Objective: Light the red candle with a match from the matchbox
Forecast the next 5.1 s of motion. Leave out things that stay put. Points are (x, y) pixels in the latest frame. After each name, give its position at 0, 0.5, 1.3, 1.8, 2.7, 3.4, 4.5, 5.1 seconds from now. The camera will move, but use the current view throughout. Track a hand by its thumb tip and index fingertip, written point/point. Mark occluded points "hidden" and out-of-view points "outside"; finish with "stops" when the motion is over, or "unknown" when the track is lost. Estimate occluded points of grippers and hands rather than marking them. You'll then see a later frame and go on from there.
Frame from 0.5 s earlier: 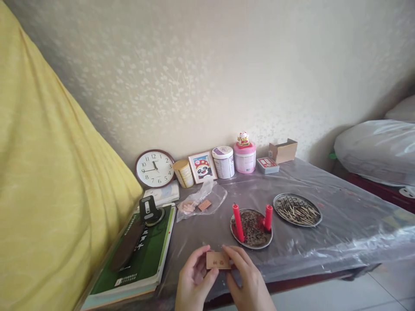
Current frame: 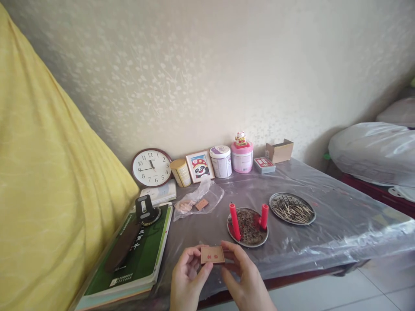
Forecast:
small brown matchbox: (213, 255) (209, 252) (211, 255) (205, 256) (207, 261) (202, 256) (211, 261) (210, 262)
wooden matchstick: hidden hidden hidden hidden hidden (222, 247) (222, 245) (213, 261)
left hand: (210, 261)/(201, 257) (203, 251)/(203, 252) (214, 262)/(209, 244) (205, 255)/(202, 242) (214, 257)/(207, 246) (204, 252)/(201, 244) (213, 259)/(210, 253) (211, 257)/(208, 248)
right hand: (225, 270)/(219, 245) (222, 259)/(218, 253) (222, 254)/(222, 265) (225, 253)/(226, 265) (228, 262)/(223, 266) (230, 248)/(229, 258) (228, 246)/(225, 254) (221, 259)/(219, 269)

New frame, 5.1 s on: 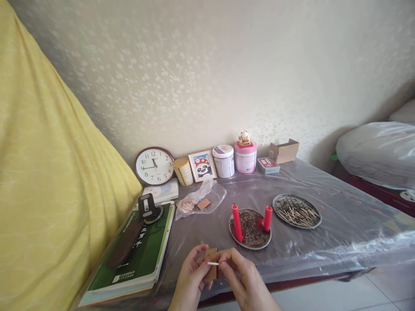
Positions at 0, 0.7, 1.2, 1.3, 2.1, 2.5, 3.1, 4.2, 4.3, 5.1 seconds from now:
small brown matchbox: (211, 263) (215, 261) (209, 250) (208, 250) (213, 256) (213, 256) (211, 268) (196, 247) (185, 245) (182, 241)
wooden matchstick: (214, 263) (220, 253) (229, 241) (230, 246) (226, 251) (232, 246) (231, 250) (234, 244) stops
left hand: (212, 259)/(209, 249) (215, 268)/(219, 252) (205, 254)/(212, 247) (204, 253)/(212, 247) (210, 259)/(218, 253) (210, 260)/(218, 252) (201, 276)/(214, 257) (186, 258)/(199, 246) (178, 247)/(189, 240) (176, 241)/(184, 235)
right hand: (222, 261)/(220, 272) (227, 252)/(223, 262) (236, 241)/(234, 246) (235, 243)/(234, 245) (229, 251)/(227, 252) (234, 247)/(232, 249) (234, 248)/(231, 252) (237, 242)/(235, 245) (240, 240)/(236, 243) (241, 238)/(239, 252)

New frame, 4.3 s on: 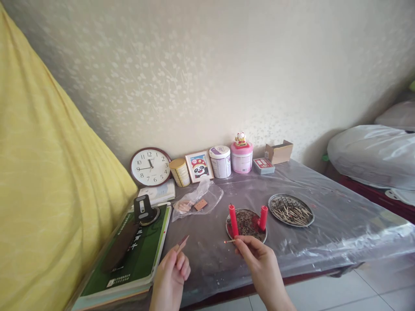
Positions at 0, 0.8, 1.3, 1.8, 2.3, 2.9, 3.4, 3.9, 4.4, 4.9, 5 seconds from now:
wooden matchstick: (231, 241) (231, 243) (231, 242) (230, 243) (231, 243) (230, 242) (228, 231) (231, 223) (241, 208) (239, 204) (238, 205)
left hand: (175, 248)/(186, 241) (173, 242)/(182, 235) (173, 240)/(180, 239) (174, 240)/(179, 242) (175, 240)/(180, 242) (175, 239)/(178, 249) (175, 239)/(178, 248) (173, 240)/(178, 245) (173, 240)/(177, 248) (173, 240)/(176, 251) (173, 240)/(178, 245)
right hand: (236, 239)/(233, 243) (237, 238)/(236, 251) (237, 236)/(236, 248) (236, 235)/(236, 246) (236, 237)/(236, 247) (235, 239)/(233, 248) (235, 226)/(232, 232) (238, 221)/(234, 224) (249, 211)/(248, 213) (247, 207)/(246, 209) (247, 206)/(245, 209)

